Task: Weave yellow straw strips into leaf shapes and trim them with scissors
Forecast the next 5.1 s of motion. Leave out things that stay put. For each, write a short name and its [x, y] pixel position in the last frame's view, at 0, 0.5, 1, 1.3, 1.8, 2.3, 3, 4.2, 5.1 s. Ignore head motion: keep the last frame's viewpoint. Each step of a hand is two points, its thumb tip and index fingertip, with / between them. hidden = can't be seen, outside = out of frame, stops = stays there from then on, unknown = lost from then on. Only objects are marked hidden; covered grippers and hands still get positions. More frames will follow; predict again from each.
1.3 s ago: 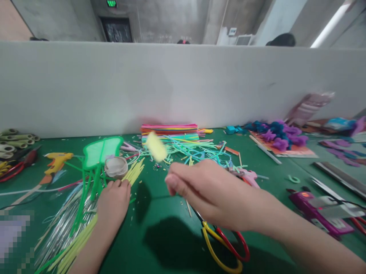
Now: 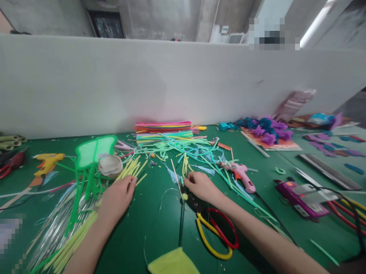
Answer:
yellow woven leaf on green wire stem: [174, 261] [152, 196] [161, 184] [168, 151] [142, 177] [146, 176] [151, 183] [163, 193] [163, 195]
long yellow pipe cleaner strip: hidden [108, 213] [131, 221] [138, 220] [147, 221] [144, 223] [145, 220] [181, 209] [177, 207]
left hand: [135, 180]/[134, 184] [121, 165]/[127, 165] [139, 169]/[142, 170] [158, 178]/[162, 178] [161, 182]/[166, 176] [159, 182]/[164, 175] [165, 190]/[167, 189] [142, 227]/[145, 229] [137, 194]/[136, 196]
right hand: [184, 178]/[190, 186] [208, 159]/[208, 167] [227, 186]/[222, 192] [249, 184]/[238, 185] [213, 238]/[199, 230] [197, 229]/[180, 218] [167, 184]/[163, 186] [212, 191]/[209, 195] [197, 205]/[194, 206]

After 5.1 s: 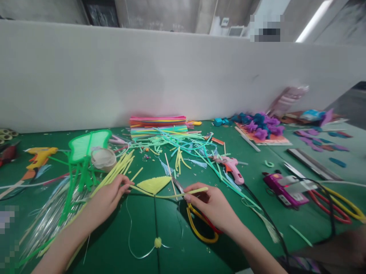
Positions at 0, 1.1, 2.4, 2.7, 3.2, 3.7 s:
yellow woven leaf on green wire stem: [154, 186] [159, 188] [161, 194] [163, 197] [162, 200] [161, 200]
long yellow pipe cleaner strip: [167, 197] [166, 193] [171, 196] [173, 202] [175, 220] [179, 221]
left hand: [129, 185]/[129, 187] [133, 195]/[133, 199] [138, 193]/[137, 194] [138, 194]/[139, 194] [139, 193]/[140, 195] [140, 193]/[142, 197]
right hand: [185, 194]/[183, 195] [177, 184]/[174, 176] [181, 190]/[180, 196] [183, 199]/[178, 199] [181, 225]/[173, 227] [184, 226]/[176, 226]

